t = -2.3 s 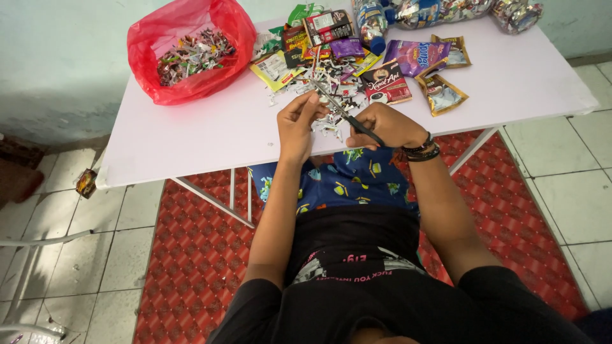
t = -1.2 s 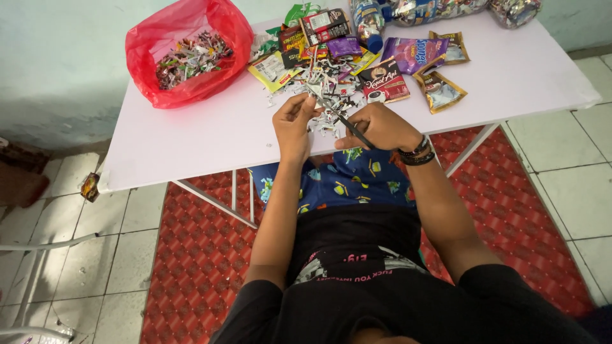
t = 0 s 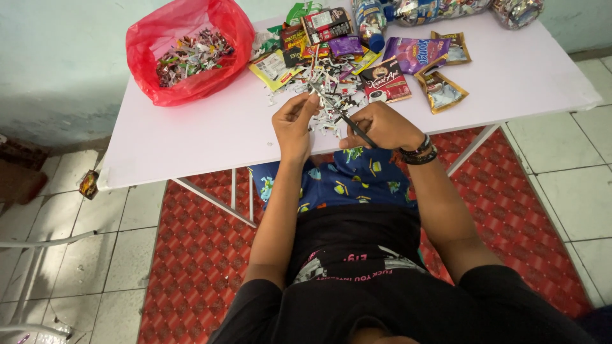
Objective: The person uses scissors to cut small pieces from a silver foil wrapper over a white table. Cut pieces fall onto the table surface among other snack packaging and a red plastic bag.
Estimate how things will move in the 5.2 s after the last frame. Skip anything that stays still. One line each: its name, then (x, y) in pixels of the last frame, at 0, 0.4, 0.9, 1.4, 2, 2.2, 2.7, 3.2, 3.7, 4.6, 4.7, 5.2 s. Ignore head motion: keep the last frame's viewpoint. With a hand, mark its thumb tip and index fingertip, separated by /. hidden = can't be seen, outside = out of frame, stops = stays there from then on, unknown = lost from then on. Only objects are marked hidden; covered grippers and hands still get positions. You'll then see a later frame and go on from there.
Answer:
black-handled scissors: (344, 118) (344, 117) (344, 118) (343, 119) (343, 116) (349, 111) (358, 68) (350, 69) (349, 65) (341, 69) (339, 69) (330, 69)
silver foil wrapper: (318, 96) (317, 94) (317, 95) (314, 93) (316, 93) (316, 91) (323, 92) (320, 96) (318, 91) (304, 90) stops
right hand: (338, 144)/(351, 142) (338, 146)/(350, 143) (340, 145)/(350, 142) (339, 146)/(349, 142) (341, 142)/(350, 140) (340, 139)/(348, 137) (326, 91)/(333, 84) (323, 96)/(330, 84) (323, 93)/(330, 85) (331, 95)/(335, 84) (330, 97)/(337, 85) (332, 102)/(339, 90)

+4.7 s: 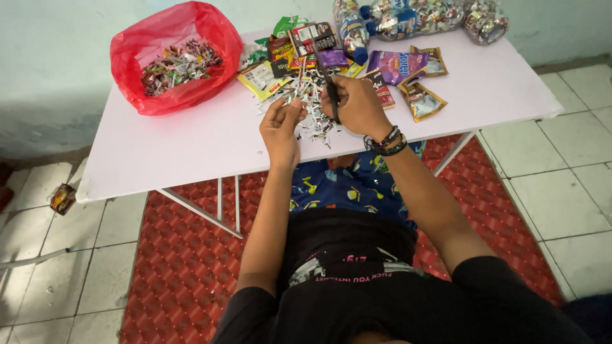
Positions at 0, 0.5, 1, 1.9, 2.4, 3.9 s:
black-handled scissors: (327, 78) (318, 78) (319, 80) (333, 115) (336, 117) (329, 118)
silver foil wrapper: (294, 99) (294, 102) (295, 102) (304, 107) (297, 102) (310, 104)
right hand: (318, 105)/(325, 93) (320, 110)/(327, 99) (318, 112)/(331, 100) (337, 147)/(351, 138) (342, 147)/(356, 138) (324, 147)/(335, 139)

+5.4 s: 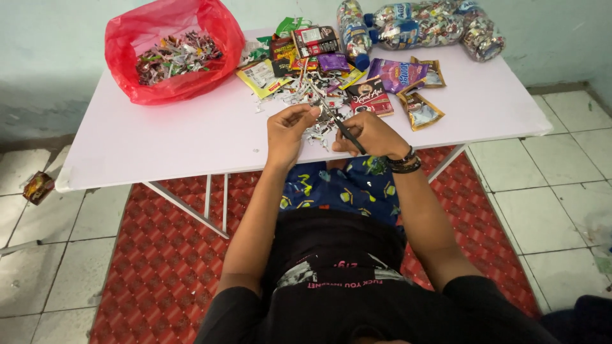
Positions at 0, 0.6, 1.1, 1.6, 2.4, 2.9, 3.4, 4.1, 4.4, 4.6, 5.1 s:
silver foil wrapper: (320, 109) (316, 103) (301, 99) (296, 98) (290, 94) (294, 98) (297, 99) (300, 103) (300, 101) (303, 102) (305, 104)
left hand: (320, 111)/(314, 108) (311, 106)/(305, 101) (299, 101)/(292, 100) (305, 100)/(292, 93) (299, 106)/(287, 95) (302, 108)/(292, 109) (302, 106)/(293, 101) (307, 109)/(295, 99) (306, 110)/(293, 98) (309, 111)/(296, 99) (311, 112)/(299, 100)

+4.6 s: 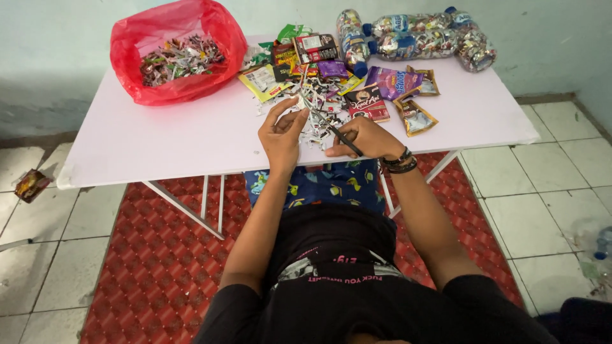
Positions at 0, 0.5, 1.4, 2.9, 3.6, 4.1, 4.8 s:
silver foil wrapper: (302, 103) (305, 105) (309, 106) (308, 105) (308, 109) (313, 118) (312, 117)
left hand: (308, 112)/(296, 100) (310, 113)/(298, 101) (315, 115)/(303, 101) (311, 110)/(299, 104) (311, 113)/(304, 110) stops

